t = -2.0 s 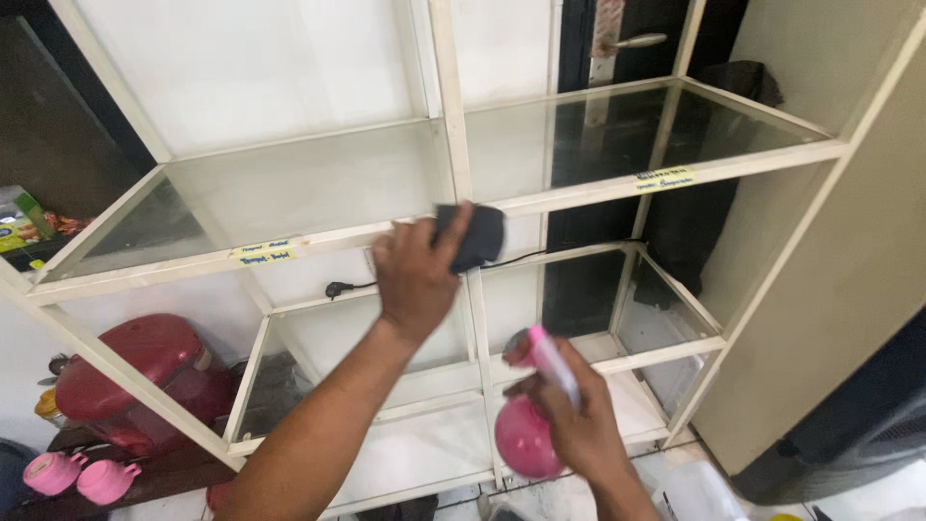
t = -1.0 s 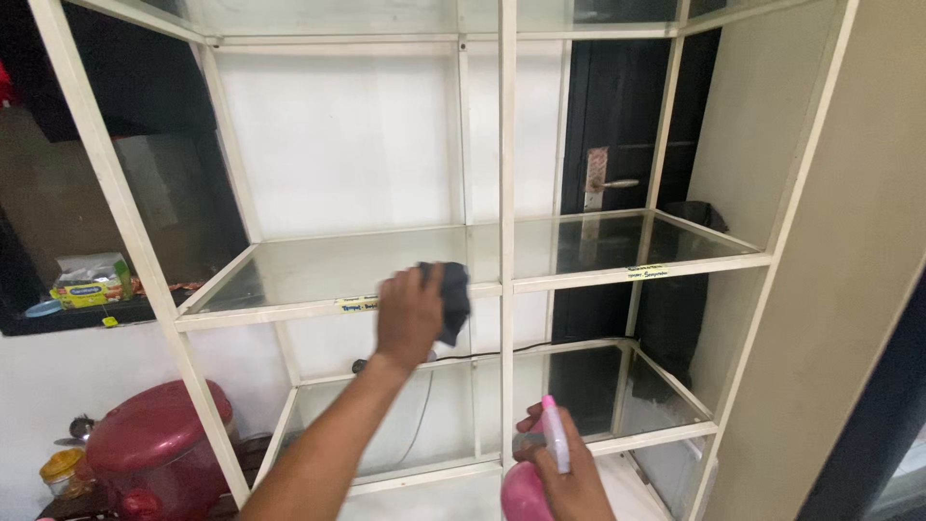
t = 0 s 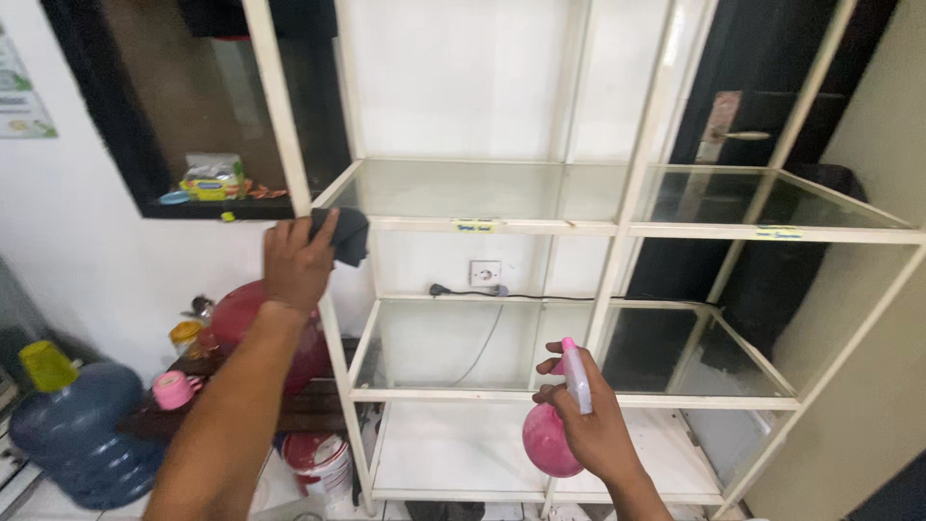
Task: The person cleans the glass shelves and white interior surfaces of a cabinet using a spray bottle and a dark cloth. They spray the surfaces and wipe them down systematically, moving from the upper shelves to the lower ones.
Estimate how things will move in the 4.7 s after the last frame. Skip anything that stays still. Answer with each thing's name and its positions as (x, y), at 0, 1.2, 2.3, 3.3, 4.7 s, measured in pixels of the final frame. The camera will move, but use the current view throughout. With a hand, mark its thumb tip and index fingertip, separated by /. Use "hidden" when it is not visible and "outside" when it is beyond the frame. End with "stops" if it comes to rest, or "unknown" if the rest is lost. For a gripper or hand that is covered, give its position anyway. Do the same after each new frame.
dark cleaning cloth: (343, 236) (345, 314) (327, 271) (406, 387) (508, 379)
pink spray bottle: (557, 424) (499, 443) (553, 510) outside (529, 514)
left hand: (332, 240)/(343, 210) (333, 316)/(312, 296) (322, 273)/(305, 263) (404, 404)/(396, 382) (500, 390)/(496, 374)
right hand: (557, 388)/(546, 352) (492, 413)/(487, 381) (541, 474)/(542, 435) (538, 493)/(539, 463) (520, 474)/(510, 469)

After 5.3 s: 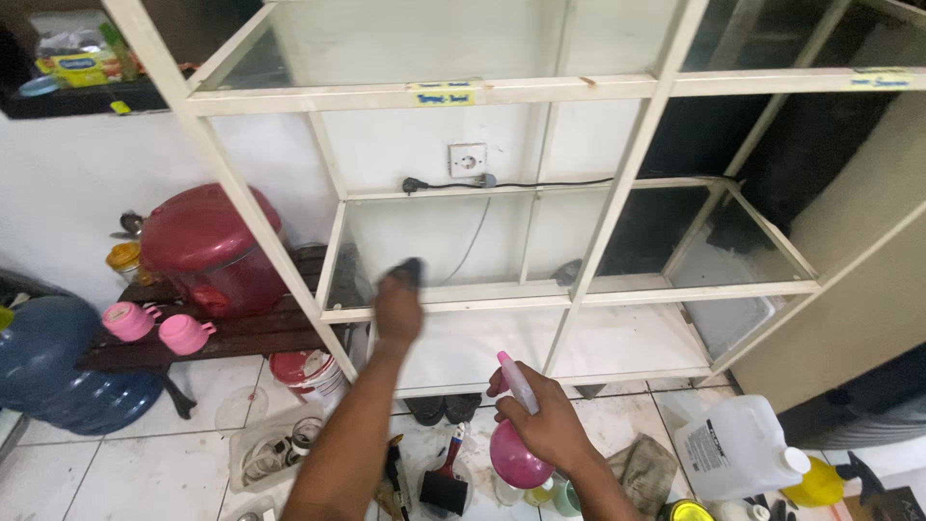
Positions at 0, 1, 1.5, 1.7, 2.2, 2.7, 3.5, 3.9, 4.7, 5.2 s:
dark cleaning cloth: (407, 274) (521, 259) (363, 253) (437, 251) (544, 285) (544, 284) (614, 299) (618, 300) (616, 279) (630, 260)
pink spray bottle: (519, 440) (539, 450) (541, 461) (551, 468) (582, 465) (600, 453) (678, 412) (686, 395) (712, 439) (740, 443)
left hand: (410, 296)/(406, 282) (514, 279)/(521, 268) (374, 273)/(368, 271) (443, 274)/(446, 251) (531, 298)/(553, 288) (547, 309)/(555, 291) (605, 313)/(591, 288) (612, 308)/(603, 285) (672, 322)/(613, 277) (669, 286)/(627, 261)
right hand: (507, 403)/(494, 395) (535, 430)/(519, 416) (535, 439)/(521, 426) (547, 447)/(530, 431) (580, 451)/(563, 433) (595, 421)/(578, 406) (658, 357)/(651, 363) (664, 338)/(660, 351) (696, 387)/(684, 388) (724, 392)/(713, 388)

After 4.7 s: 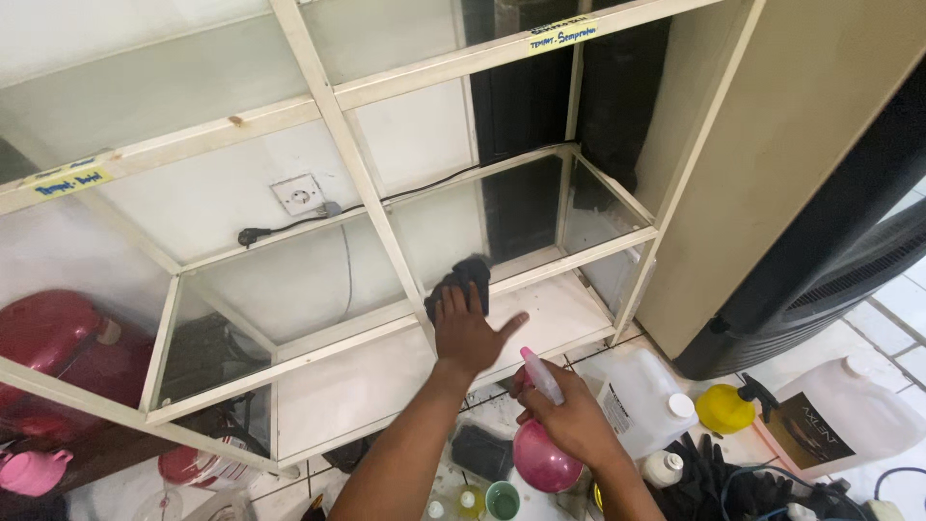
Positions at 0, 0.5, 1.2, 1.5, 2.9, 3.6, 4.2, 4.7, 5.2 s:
dark cleaning cloth: (463, 284) (476, 259) (496, 274) (487, 256) (447, 329) (345, 391) (370, 325) (327, 336) (259, 359)
pink spray bottle: (546, 441) (567, 439) (582, 350) (601, 367) (551, 497) (436, 481) (443, 499) (463, 518) outside
left hand: (522, 314)/(465, 281) (514, 278)/(479, 258) (536, 307)/(506, 274) (530, 284)/(498, 255) (431, 352)/(439, 330) (329, 402)/(329, 382) (388, 354)/(375, 327) (323, 370)/(326, 343) (261, 392)/(260, 365)
right hand: (524, 390)/(514, 394) (546, 389)/(537, 387) (571, 333)/(570, 332) (591, 340)/(588, 337) (537, 452)/(531, 441) (412, 438)/(413, 428) (426, 457)/(422, 444) (444, 474)/(438, 465) (368, 505)/(366, 493)

